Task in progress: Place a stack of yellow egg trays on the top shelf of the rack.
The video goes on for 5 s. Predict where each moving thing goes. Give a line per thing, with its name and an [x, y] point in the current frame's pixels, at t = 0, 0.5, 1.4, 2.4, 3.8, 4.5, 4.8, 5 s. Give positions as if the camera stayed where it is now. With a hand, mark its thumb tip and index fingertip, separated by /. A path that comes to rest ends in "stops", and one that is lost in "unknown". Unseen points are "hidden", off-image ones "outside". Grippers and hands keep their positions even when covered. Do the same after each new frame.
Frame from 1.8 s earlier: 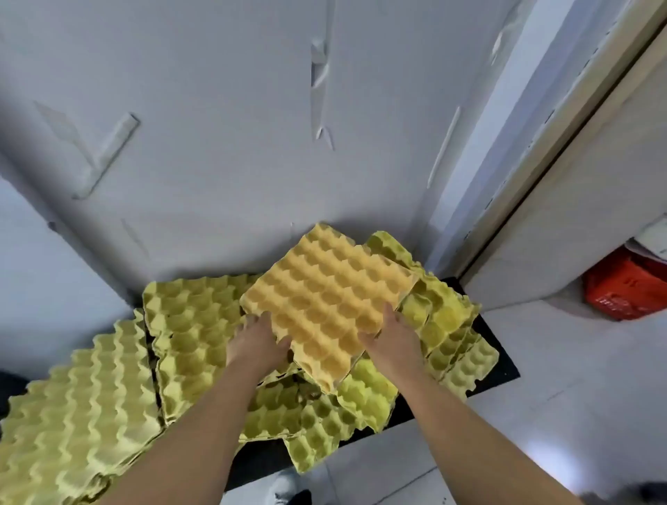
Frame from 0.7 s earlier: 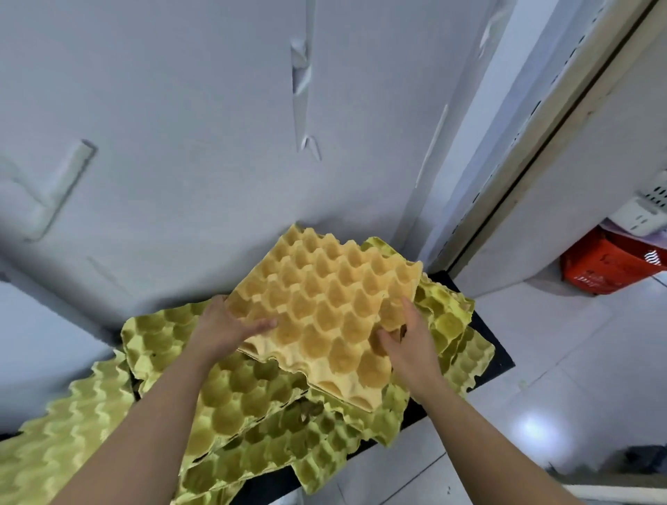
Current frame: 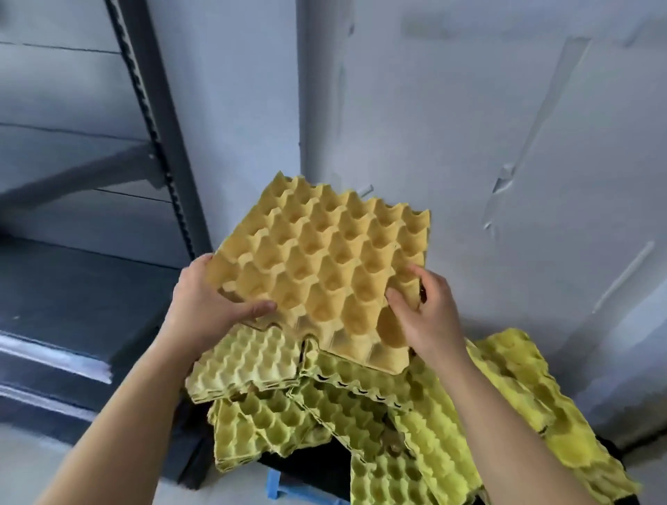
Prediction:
orange-yellow egg tray stack: [323, 266] outside outside outside outside stops
left hand: [282, 310]/[240, 267] outside outside outside outside outside outside/[5, 420] [80, 417]/[115, 397]
right hand: [388, 288]/[404, 261] [1, 209]/[68, 145] outside outside outside outside outside outside

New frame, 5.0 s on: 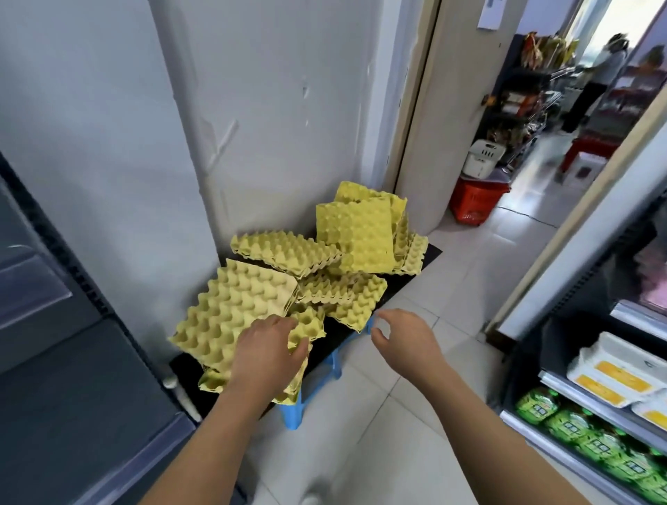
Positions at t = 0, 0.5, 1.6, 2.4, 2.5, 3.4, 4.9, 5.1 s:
yellow egg tray stack: [286, 252] [286, 252] [291, 250] [297, 227] [297, 219] [237, 163] hidden hidden
left hand: [307, 332]/[298, 318] [315, 257]/[306, 253] [304, 255]/[271, 254] [313, 229]/[280, 226] [316, 224]/[282, 221] [336, 194]/[248, 215] unknown
right hand: [376, 323]/[378, 319] [366, 245]/[364, 239] [325, 247]/[327, 241] [330, 224]/[330, 223] [331, 216]/[328, 213] [301, 147]/[259, 137] unknown

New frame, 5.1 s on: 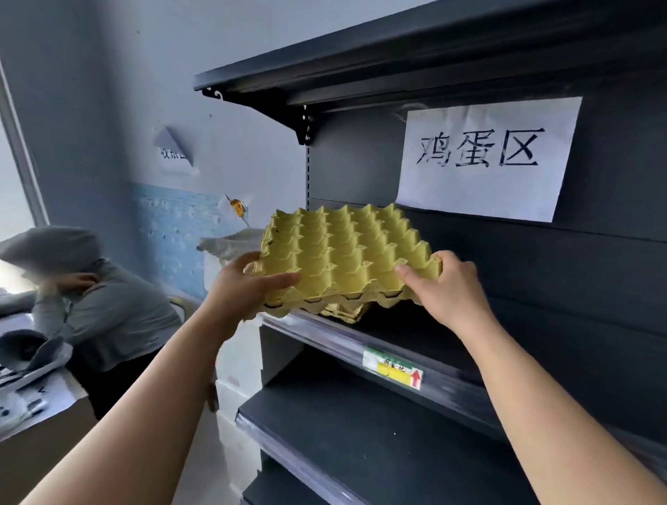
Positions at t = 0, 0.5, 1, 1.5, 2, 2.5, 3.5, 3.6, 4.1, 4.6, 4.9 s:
left hand: [301, 277]/[268, 253] [296, 253]/[282, 239] [293, 253]/[288, 240] [284, 245]/[285, 235] [393, 391]/[406, 372] outside unknown
right hand: [396, 263]/[431, 254] [372, 255]/[410, 254] [349, 260]/[394, 263] [342, 261]/[372, 252] [452, 425]/[479, 413] unknown

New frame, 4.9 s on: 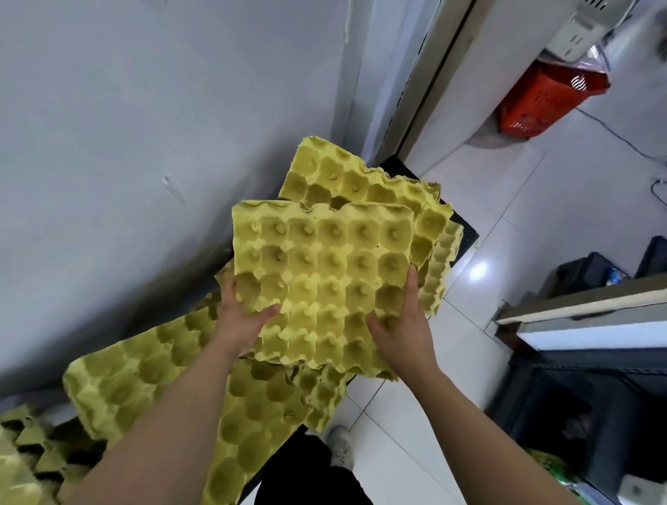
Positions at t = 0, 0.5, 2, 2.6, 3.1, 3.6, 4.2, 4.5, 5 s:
yellow egg tray stack: [323, 283] [304, 288] [28, 396] hidden hidden hidden hidden hidden hidden
left hand: [282, 306]/[234, 277] [262, 316]/[217, 294] unknown
right hand: [367, 312]/[416, 263] [354, 314]/[397, 259] outside/[155, 272] unknown

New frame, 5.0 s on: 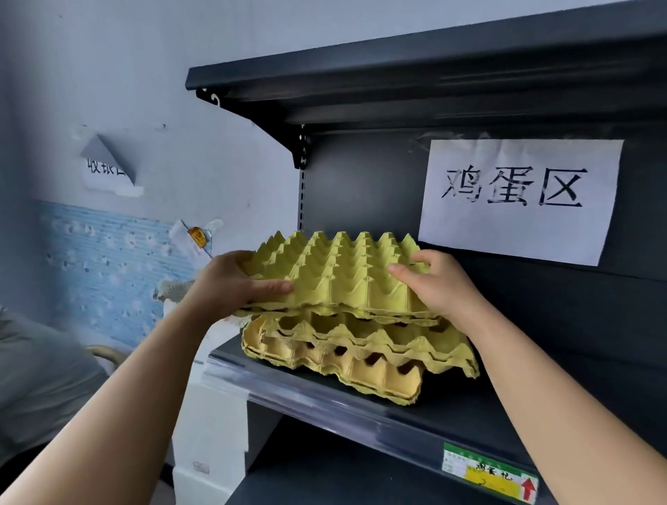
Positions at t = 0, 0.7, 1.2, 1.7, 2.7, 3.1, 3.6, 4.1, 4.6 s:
yellow egg tray stack: [339, 273] [330, 277] [361, 300] stops
left hand: [297, 290]/[263, 255] [288, 288]/[266, 270] [337, 341]/[344, 319] outside unknown
right hand: [389, 260]/[410, 247] [384, 264]/[405, 264] [439, 350]/[463, 322] outside unknown

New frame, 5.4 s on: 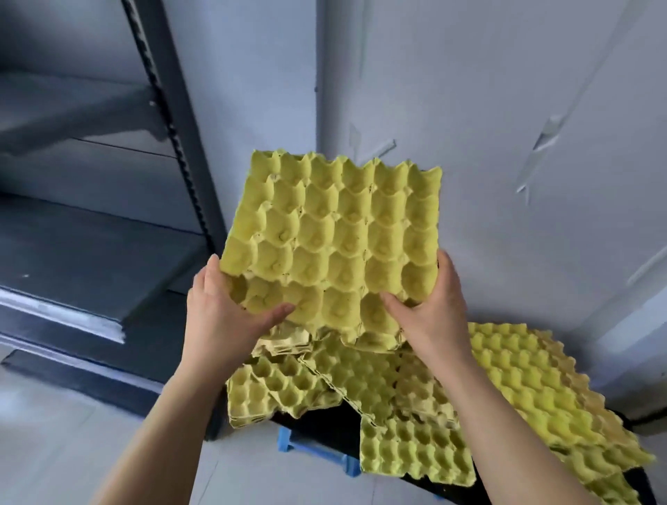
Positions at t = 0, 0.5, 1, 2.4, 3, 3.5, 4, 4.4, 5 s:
yellow egg tray stack: [333, 245] outside outside outside outside outside outside hidden hidden
left hand: [298, 305]/[224, 254] outside outside outside outside outside outside outside [122, 324]/[148, 308]
right hand: [381, 290]/[441, 245] [13, 182]/[87, 94] outside outside outside outside outside outside [136, 346]/[161, 347]

